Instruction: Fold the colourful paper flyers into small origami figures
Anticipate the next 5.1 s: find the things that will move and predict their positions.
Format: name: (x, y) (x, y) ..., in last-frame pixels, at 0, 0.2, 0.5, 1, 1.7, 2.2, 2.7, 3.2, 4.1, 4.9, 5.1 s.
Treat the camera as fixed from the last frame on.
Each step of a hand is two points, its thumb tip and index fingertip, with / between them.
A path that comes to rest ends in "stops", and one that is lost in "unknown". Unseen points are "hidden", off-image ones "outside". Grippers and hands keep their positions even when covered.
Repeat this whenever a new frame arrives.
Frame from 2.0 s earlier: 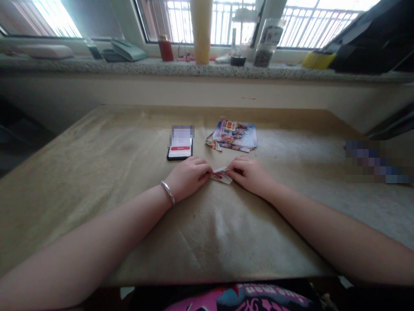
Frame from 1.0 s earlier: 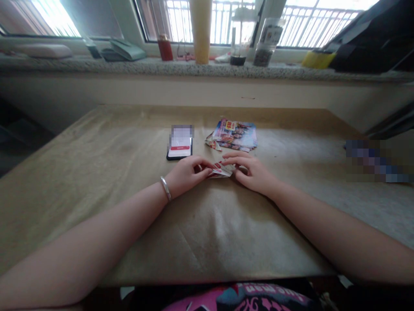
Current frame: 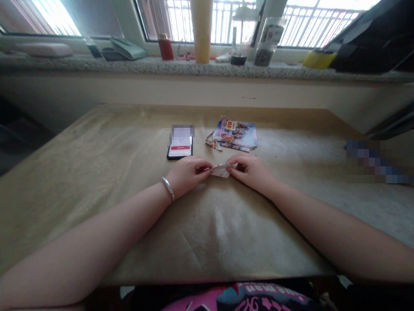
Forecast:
left hand: (212, 171)/(212, 171) (212, 172)/(212, 172) (213, 177)/(212, 177) (213, 177)/(215, 176) (210, 180)/(213, 180) (207, 179)/(215, 183) (207, 181)/(214, 183) (209, 180)/(213, 183) (206, 169)/(210, 164) (217, 167)/(214, 166) (215, 167)/(215, 167)
right hand: (229, 168)/(226, 170) (228, 169)/(227, 171) (229, 172)/(226, 174) (232, 175)/(225, 177) (234, 176)/(231, 178) (235, 176)/(234, 177) (240, 172)/(234, 170) (240, 173)/(236, 176) (225, 176)/(229, 172) (220, 168)/(228, 166) (224, 164)/(229, 161)

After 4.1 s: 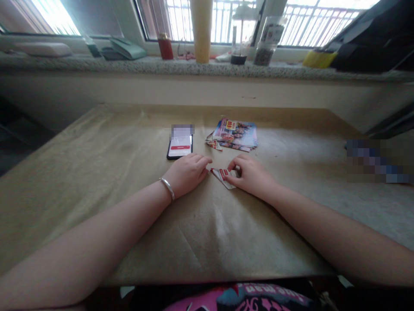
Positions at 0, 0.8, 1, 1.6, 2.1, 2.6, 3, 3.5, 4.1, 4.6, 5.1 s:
folded white and red paper flyer: (224, 176) (219, 168) (221, 168) (219, 170) (218, 172) (216, 175) (218, 174) (219, 174) (219, 170) (219, 166) (217, 165)
left hand: (206, 169)/(210, 164) (218, 167)/(215, 166) (215, 167)/(215, 167) (219, 167)/(224, 164) (219, 168)/(222, 168) (219, 169)/(221, 169) (219, 171)/(220, 168) (219, 169)/(220, 169) (217, 168)/(218, 170) (218, 168)/(219, 168) (215, 168)/(214, 162)
right hand: (226, 176)/(229, 172) (220, 168)/(228, 166) (224, 164)/(229, 161) (221, 169)/(226, 167) (221, 170)/(224, 168) (224, 167)/(225, 171) (228, 159)/(229, 165) (223, 164)/(226, 166) (222, 164)/(227, 168) (221, 166)/(227, 172) (220, 173)/(219, 162)

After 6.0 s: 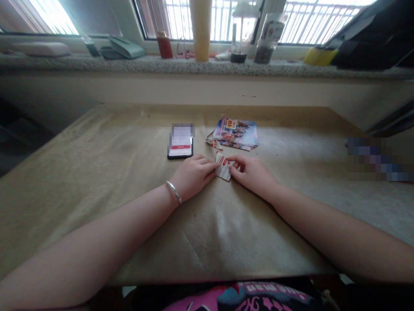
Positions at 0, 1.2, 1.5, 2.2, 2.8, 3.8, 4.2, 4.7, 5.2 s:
left hand: (216, 174)/(220, 167) (213, 175)/(222, 166) (213, 178)/(220, 166) (210, 185)/(219, 168) (208, 186)/(216, 177) (201, 185)/(216, 181) (206, 183)/(216, 181) (210, 189)/(220, 181) (209, 187)/(219, 182)
right hand: (230, 168)/(224, 161) (222, 180)/(219, 163) (222, 180)/(220, 166) (223, 180)/(216, 175) (225, 180)/(217, 177) (226, 181)/(220, 183) (226, 181)/(223, 184) (230, 181)/(220, 181) (239, 183)/(231, 187)

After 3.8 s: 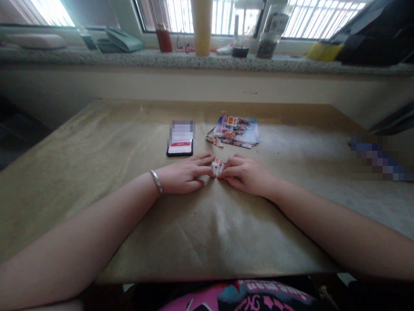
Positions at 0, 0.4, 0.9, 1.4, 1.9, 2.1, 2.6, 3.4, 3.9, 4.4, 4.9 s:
left hand: (200, 182)/(216, 178) (206, 180)/(216, 178) (209, 187)/(220, 178) (209, 184)/(219, 179) (211, 184)/(218, 179) (211, 185)/(219, 180) (211, 184)/(218, 180) (210, 183)/(221, 177) (208, 181)/(216, 173) (210, 173)/(213, 166) (212, 172)/(210, 173)
right hand: (226, 178)/(219, 180) (226, 178)/(223, 181) (230, 178)/(220, 179) (240, 180)/(231, 184) (234, 177)/(222, 177) (230, 177)/(218, 169) (227, 174)/(215, 162) (226, 179)/(221, 165) (228, 181)/(226, 171) (233, 171)/(230, 171) (226, 177)/(221, 177)

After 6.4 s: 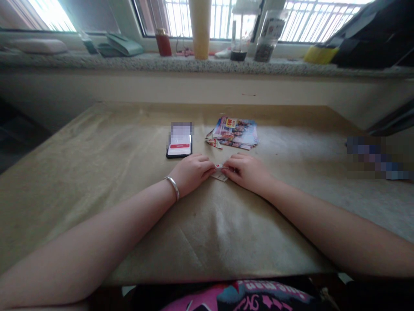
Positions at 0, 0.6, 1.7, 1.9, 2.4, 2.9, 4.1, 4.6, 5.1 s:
left hand: (216, 170)/(211, 172) (210, 170)/(209, 171) (206, 170)/(205, 171) (207, 169)/(207, 165) (207, 169)/(204, 171) (202, 169)/(198, 170) (202, 168)/(198, 171) (203, 168)/(200, 167) (208, 171)/(210, 175)
right hand: (223, 171)/(225, 172) (235, 174)/(236, 175) (228, 169)/(228, 169) (229, 168)/(228, 166) (229, 171)/(229, 172) (235, 172)/(235, 173) stops

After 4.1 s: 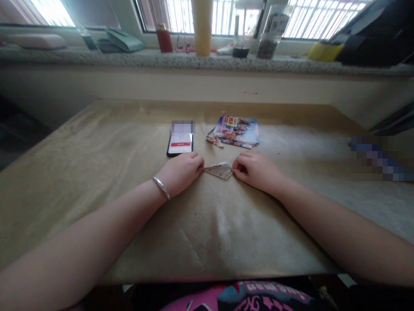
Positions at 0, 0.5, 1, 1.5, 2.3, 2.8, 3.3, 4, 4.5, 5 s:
left hand: (203, 167)/(198, 170) (204, 167)/(201, 166) (209, 170)/(211, 174) (210, 169)/(210, 168) (209, 170)/(209, 172) (205, 173)/(211, 177) (204, 166)/(207, 169) (212, 174)/(217, 166) (213, 174)/(216, 167) (209, 177)/(215, 170)
right hand: (236, 170)/(236, 172) (235, 169)/(235, 171) (236, 168)/(234, 170) (230, 169)/(226, 164) (229, 167)/(229, 171) (234, 172)/(230, 174) (234, 173)/(226, 174) (226, 178)/(216, 170) (226, 178)/(215, 166) (221, 188)/(218, 171)

